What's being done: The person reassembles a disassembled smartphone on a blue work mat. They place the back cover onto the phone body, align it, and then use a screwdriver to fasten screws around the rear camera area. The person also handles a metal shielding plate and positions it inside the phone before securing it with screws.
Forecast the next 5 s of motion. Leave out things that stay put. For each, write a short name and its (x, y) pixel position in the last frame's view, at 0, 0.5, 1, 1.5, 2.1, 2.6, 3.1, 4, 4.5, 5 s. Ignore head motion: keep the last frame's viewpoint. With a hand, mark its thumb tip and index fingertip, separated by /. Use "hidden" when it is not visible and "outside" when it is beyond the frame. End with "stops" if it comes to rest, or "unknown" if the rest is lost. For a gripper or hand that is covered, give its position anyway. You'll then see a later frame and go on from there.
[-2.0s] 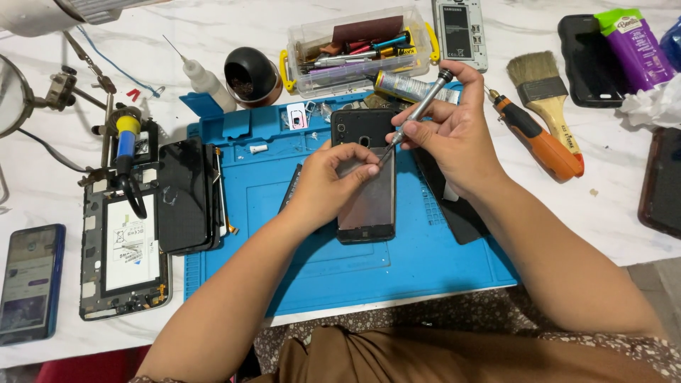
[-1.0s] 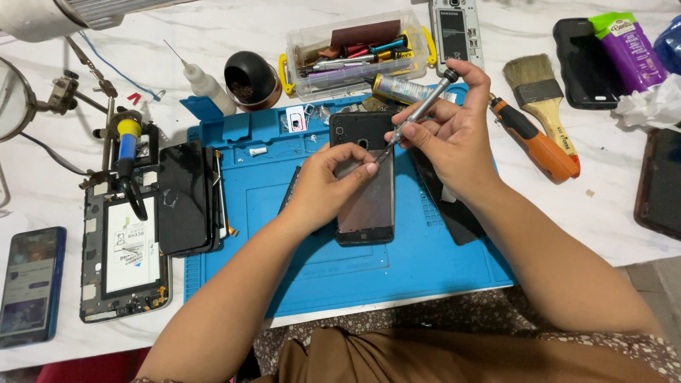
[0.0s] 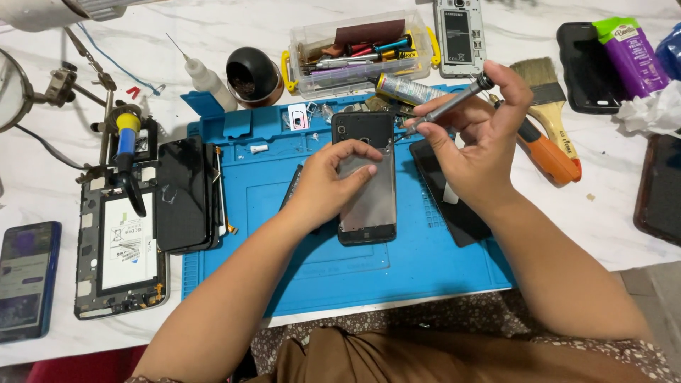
silver precision screwdriver: (445, 106) (437, 112) (449, 105) (455, 100) (467, 132) (514, 135) (453, 221) (425, 228) stops
black phone body with exposed metal plate: (366, 179) (364, 183) (374, 202) (390, 224) (362, 269) (361, 269) (360, 261) (365, 264) (366, 264) (365, 273)
left hand: (374, 168)/(381, 159) (369, 176)/(382, 163) (378, 193)/(392, 172) (384, 212)/(407, 188) (355, 266)/(373, 233) (353, 256)/(342, 220) (383, 282)/(389, 262) (380, 290)/(388, 267) (384, 288)/(389, 262) (368, 335)/(375, 286)
right hand: (421, 123)/(479, 75) (415, 130)/(462, 87) (426, 120)/(484, 74) (430, 117)/(489, 70) (430, 143)/(518, 105) (468, 148)/(487, 142) (433, 231)/(482, 208) (415, 241)/(444, 218) stops

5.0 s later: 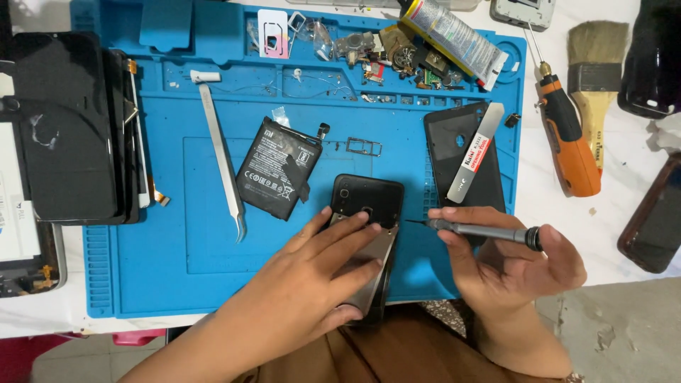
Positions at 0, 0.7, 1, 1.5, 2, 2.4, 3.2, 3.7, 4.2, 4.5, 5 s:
silver precision screwdriver: (479, 230) (486, 232) (490, 231) (493, 229) (490, 228) (486, 228) (459, 225) (444, 229) (438, 236) (434, 229) (417, 225)
left hand: (355, 319)/(376, 271) (344, 318)/(369, 238) (359, 317)/(380, 234) (344, 323)/(367, 232) (350, 303)/(357, 221) (368, 323)/(390, 258) (378, 314)/(394, 255) (377, 313)/(395, 255) (385, 316)/(394, 258) (374, 327)/(396, 272) (373, 321)/(398, 267)
right hand: (444, 235)/(541, 237) (453, 233)/(550, 238) (454, 231)/(551, 240) (455, 232)/(557, 236) (455, 230)/(555, 236) (449, 232)/(548, 233) (432, 227)/(512, 226) (428, 231)/(490, 239) (440, 243)/(470, 253) (433, 241)/(470, 232) (412, 227)/(433, 237)

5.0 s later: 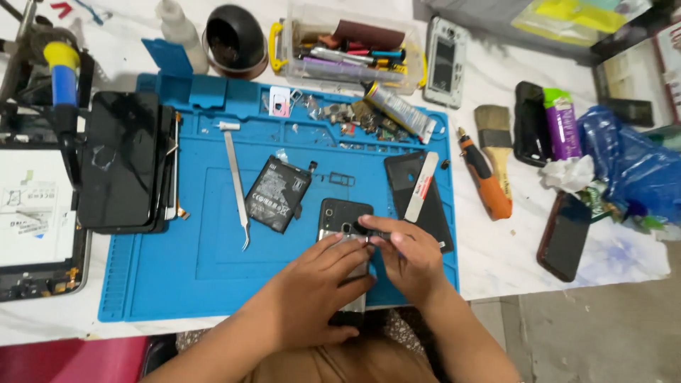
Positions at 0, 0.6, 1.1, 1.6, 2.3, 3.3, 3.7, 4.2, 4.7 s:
silver precision screwdriver: (383, 235) (394, 235) (388, 230) (382, 226) (391, 230) (386, 229) (388, 227) (435, 232) (467, 247)
left hand: (353, 336)/(372, 282) (357, 330)/(372, 279) (357, 330)/(375, 280) (355, 334)/(371, 279) (358, 337)/(371, 286) (356, 336)/(367, 284) (355, 336)/(368, 282) (362, 331)/(371, 280) (328, 235)/(335, 223)
right hand: (380, 242)/(394, 236) (380, 239)/(391, 234) (375, 250)/(365, 221) (368, 235)/(390, 209) (373, 230)/(399, 208) (372, 234)/(378, 219) (372, 230)/(379, 209) (410, 225)/(479, 220) (439, 236)/(535, 251)

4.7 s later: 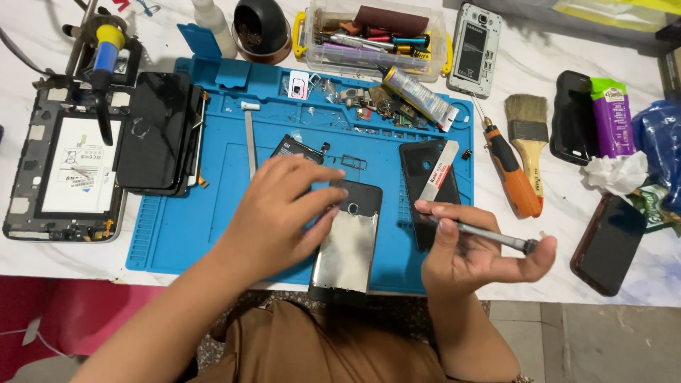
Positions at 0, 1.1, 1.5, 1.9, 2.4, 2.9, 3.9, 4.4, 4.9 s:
silver precision screwdriver: (479, 232) (319, 301) (304, 322) (366, 342) (455, 253) (464, 258) (461, 253) (451, 244) (408, 227)
black phone body with exposed metal plate: (347, 244) (347, 244) (347, 244) (347, 244) (347, 244) (347, 244) (347, 244) (347, 244) (366, 240)
left hand: (336, 209)/(344, 198) (380, 163)/(387, 169) (386, 174)/(387, 188) (402, 180)/(400, 179) (385, 194)/(383, 184) (394, 218)/(396, 197) (392, 218)/(392, 201) (383, 209)/(384, 195) (365, 249)/(344, 228)
right hand: (451, 220)/(554, 239) (329, 323)/(295, 307) (327, 348)/(282, 332) (354, 336)/(340, 333) (440, 249)/(490, 245) (451, 254)/(518, 278) (446, 249)/(513, 272) (443, 244)/(510, 258) (409, 236)/(441, 221)

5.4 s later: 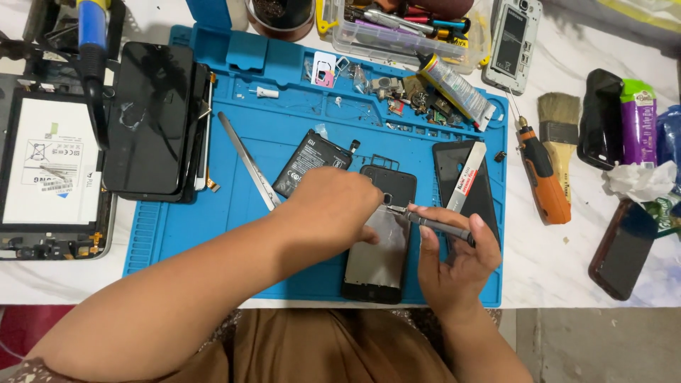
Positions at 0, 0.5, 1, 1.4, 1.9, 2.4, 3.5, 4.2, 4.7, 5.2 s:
silver precision screwdriver: (432, 224) (427, 220) (425, 210) (415, 204) (385, 210) (471, 214) (446, 218) (425, 212) (424, 211) (432, 206)
black phone body with exposed metal plate: (380, 234) (382, 235) (373, 237) (371, 239) (371, 249) (378, 248) (377, 237) (378, 236) (380, 241) (385, 235)
left hand: (376, 241)/(356, 215) (374, 239)/(355, 215) (373, 234)/(355, 211) (372, 231)/(355, 209) (381, 237)/(364, 218) (383, 240)/(373, 209) (367, 238)/(358, 204) (365, 236)/(358, 207) (408, 218)/(416, 194) (408, 211)/(427, 199)
right hand: (428, 232)/(469, 222) (422, 223)/(466, 209) (399, 206)/(444, 197) (399, 206)/(434, 178) (397, 204)/(393, 202) (421, 199)/(449, 199) (443, 221)/(497, 205) (423, 213)/(457, 199) (429, 211)/(442, 183) (425, 223)/(458, 187)

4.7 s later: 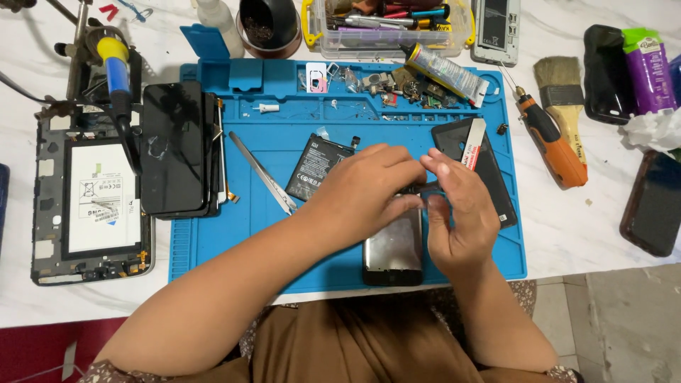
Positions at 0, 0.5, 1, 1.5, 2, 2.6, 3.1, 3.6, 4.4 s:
silver precision screwdriver: (426, 188) (432, 182) (448, 178) (421, 152) (425, 166) (426, 173) hidden hidden (535, 141)
left hand: (416, 200)/(420, 176) (415, 193)/(430, 179) (393, 182)/(405, 172) (359, 149)/(364, 156) (361, 167)/(356, 167) (406, 177)/(410, 169) (413, 176)/(409, 171) (409, 183)/(427, 150) unknown
right hand: (432, 188)/(437, 159) (428, 199)/(451, 160) (434, 179)/(423, 162) (425, 164)/(424, 140) (431, 176)/(431, 149) (444, 177)/(434, 155) (437, 176)/(432, 157) (415, 174)/(426, 159) (560, 127)/(548, 130)

